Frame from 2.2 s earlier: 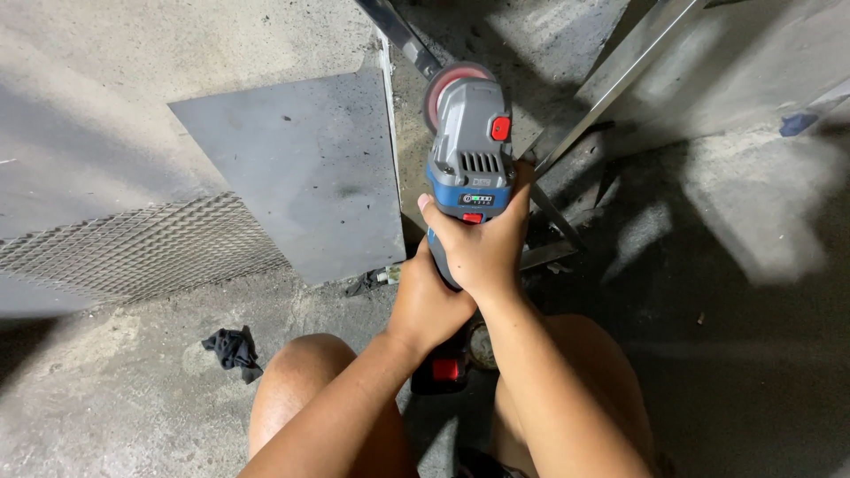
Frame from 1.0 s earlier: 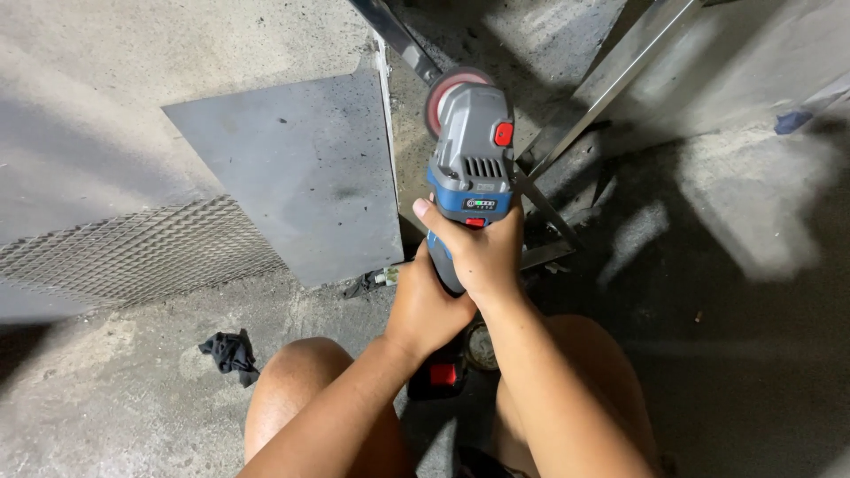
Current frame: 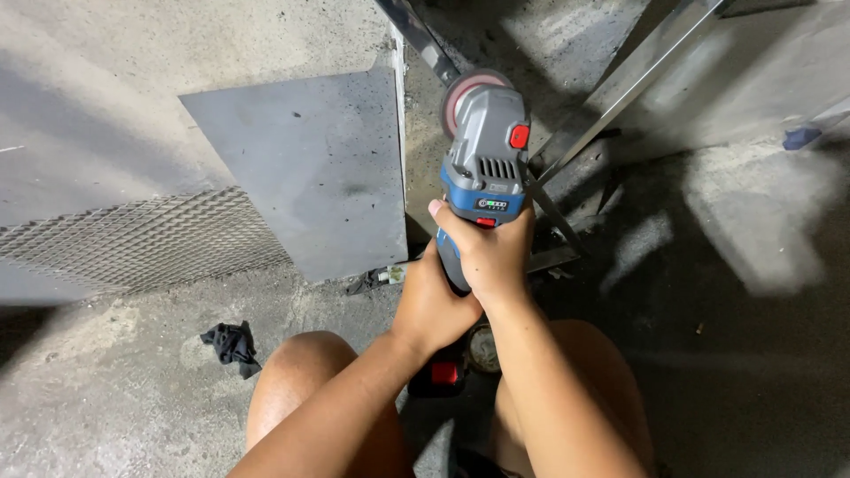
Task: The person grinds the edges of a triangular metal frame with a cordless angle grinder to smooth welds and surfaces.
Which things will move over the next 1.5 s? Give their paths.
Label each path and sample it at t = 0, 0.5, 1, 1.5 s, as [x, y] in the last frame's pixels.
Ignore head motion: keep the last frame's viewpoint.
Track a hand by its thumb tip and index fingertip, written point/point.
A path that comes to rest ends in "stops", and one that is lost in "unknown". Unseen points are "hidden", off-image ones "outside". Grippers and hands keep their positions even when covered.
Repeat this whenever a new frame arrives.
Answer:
blue and grey cordless angle grinder: [483, 200] [478, 205] [481, 206] [465, 202]
right hand: [439, 206]/[452, 197] [432, 210]/[448, 196] [436, 209]/[459, 188] [422, 209]/[456, 174]

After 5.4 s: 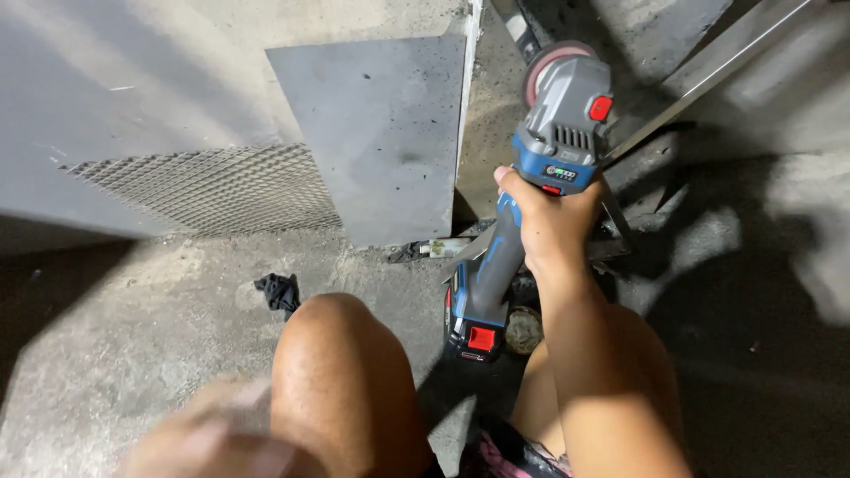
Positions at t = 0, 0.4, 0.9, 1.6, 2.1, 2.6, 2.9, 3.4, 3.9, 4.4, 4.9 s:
left hand: [390, 335]/[356, 341] [531, 284]/[503, 240] [537, 250]/[505, 230] [546, 239]/[511, 221] [544, 237]/[511, 224] [542, 242]/[509, 228] [543, 241]/[511, 228] [542, 251]/[509, 232] [548, 248]/[510, 233] [547, 248]/[510, 234] [549, 243]/[514, 224]
right hand: [502, 173]/[531, 153] [491, 169]/[524, 150] [490, 169]/[514, 157] [492, 165]/[512, 152] [489, 169]/[508, 157] [486, 169]/[512, 153] [483, 171]/[518, 151] [495, 171]/[537, 149] [500, 172]/[539, 148] [488, 175]/[527, 148] [488, 166]/[525, 142]

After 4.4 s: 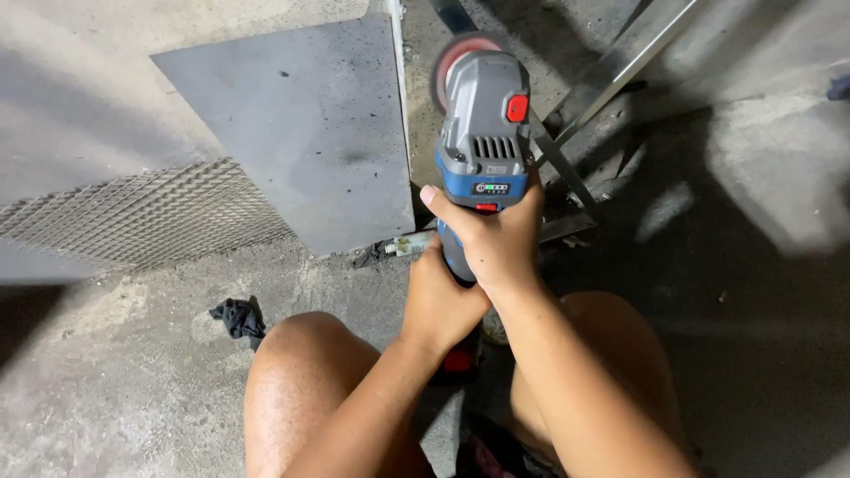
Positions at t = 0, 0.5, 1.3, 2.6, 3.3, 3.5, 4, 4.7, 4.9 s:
left hand: [503, 262]/[464, 246] [504, 257]/[466, 235] [511, 259]/[464, 231] [505, 254]/[464, 232] [500, 252]/[459, 229] stops

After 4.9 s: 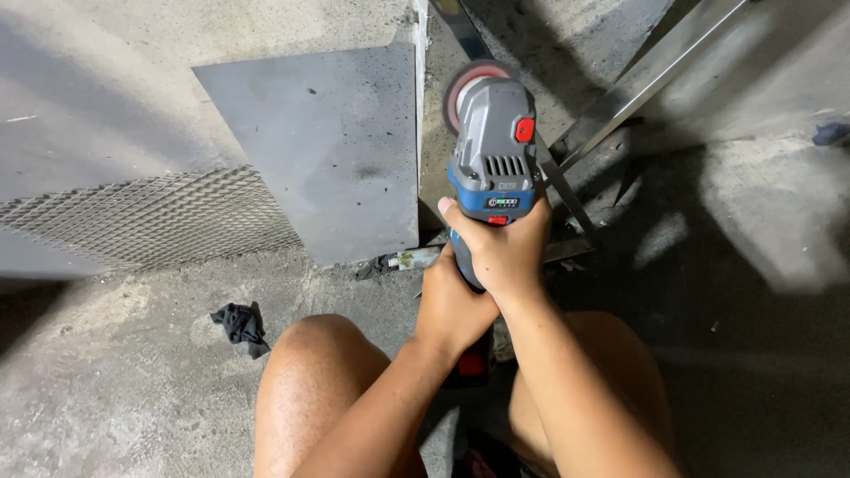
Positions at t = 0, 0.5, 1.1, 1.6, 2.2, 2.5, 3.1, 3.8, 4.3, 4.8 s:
blue and grey cordless angle grinder: [493, 199] [501, 199] [503, 199] [495, 188] [495, 187] [511, 190] [514, 185] [508, 183] [497, 181] [490, 180]
left hand: [515, 271]/[471, 248] [517, 275]/[473, 249] [505, 280]/[465, 254] [499, 269]/[460, 241] [497, 268]/[455, 229] [494, 278]/[456, 238] [492, 282]/[458, 239] [489, 272]/[452, 229] [493, 266]/[455, 225] [496, 268]/[455, 228]
right hand: [441, 203]/[480, 174] [448, 197]/[490, 173] [446, 193]/[494, 174] [439, 187]/[489, 160] [437, 196]/[476, 162] [456, 187]/[487, 176] [455, 175]/[483, 169] [444, 178]/[482, 161] [438, 184]/[484, 153] [434, 182]/[479, 152]

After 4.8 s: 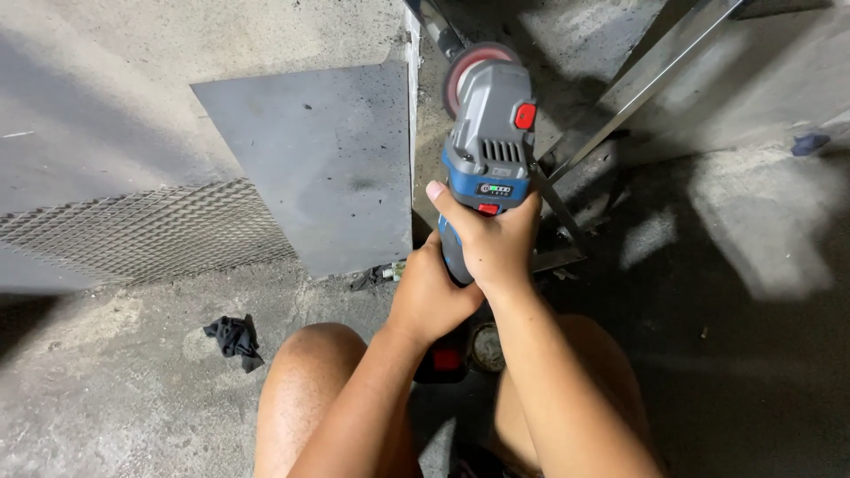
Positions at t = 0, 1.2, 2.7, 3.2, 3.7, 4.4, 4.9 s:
blue and grey cordless angle grinder: [485, 186] [491, 191] [489, 193] [496, 201] [484, 193] [488, 200] [490, 205]
left hand: [491, 271]/[451, 233] [493, 272]/[458, 236] [504, 276]/[473, 257] [516, 284]/[480, 259] [511, 273]/[481, 250] [509, 277]/[477, 255] [510, 282]/[479, 261]
right hand: [430, 188]/[473, 159] [433, 196]/[466, 169] [439, 197]/[465, 177] [449, 206]/[490, 177] [435, 204]/[462, 169] [438, 209]/[472, 170] [443, 216]/[473, 182]

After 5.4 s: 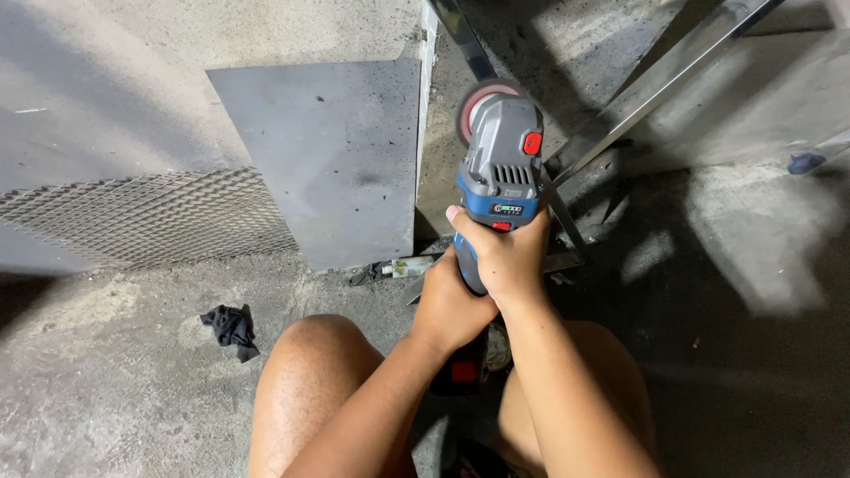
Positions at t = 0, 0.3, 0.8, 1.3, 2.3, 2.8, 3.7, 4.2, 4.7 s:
blue and grey cordless angle grinder: [498, 204] [504, 205] [511, 208] [509, 202] [520, 206] [506, 205] stops
left hand: [516, 281]/[478, 258] [512, 285]/[477, 259] [506, 291]/[470, 259] [505, 282]/[471, 255] [486, 289]/[456, 242] [496, 288]/[463, 256] [496, 287]/[463, 256] [493, 287]/[461, 256] [491, 287]/[459, 251]
right hand: [454, 212]/[480, 184] [455, 210]/[480, 187] [463, 207]/[478, 202] [456, 202]/[476, 190] [478, 196]/[507, 193] [463, 200]/[487, 193] stops

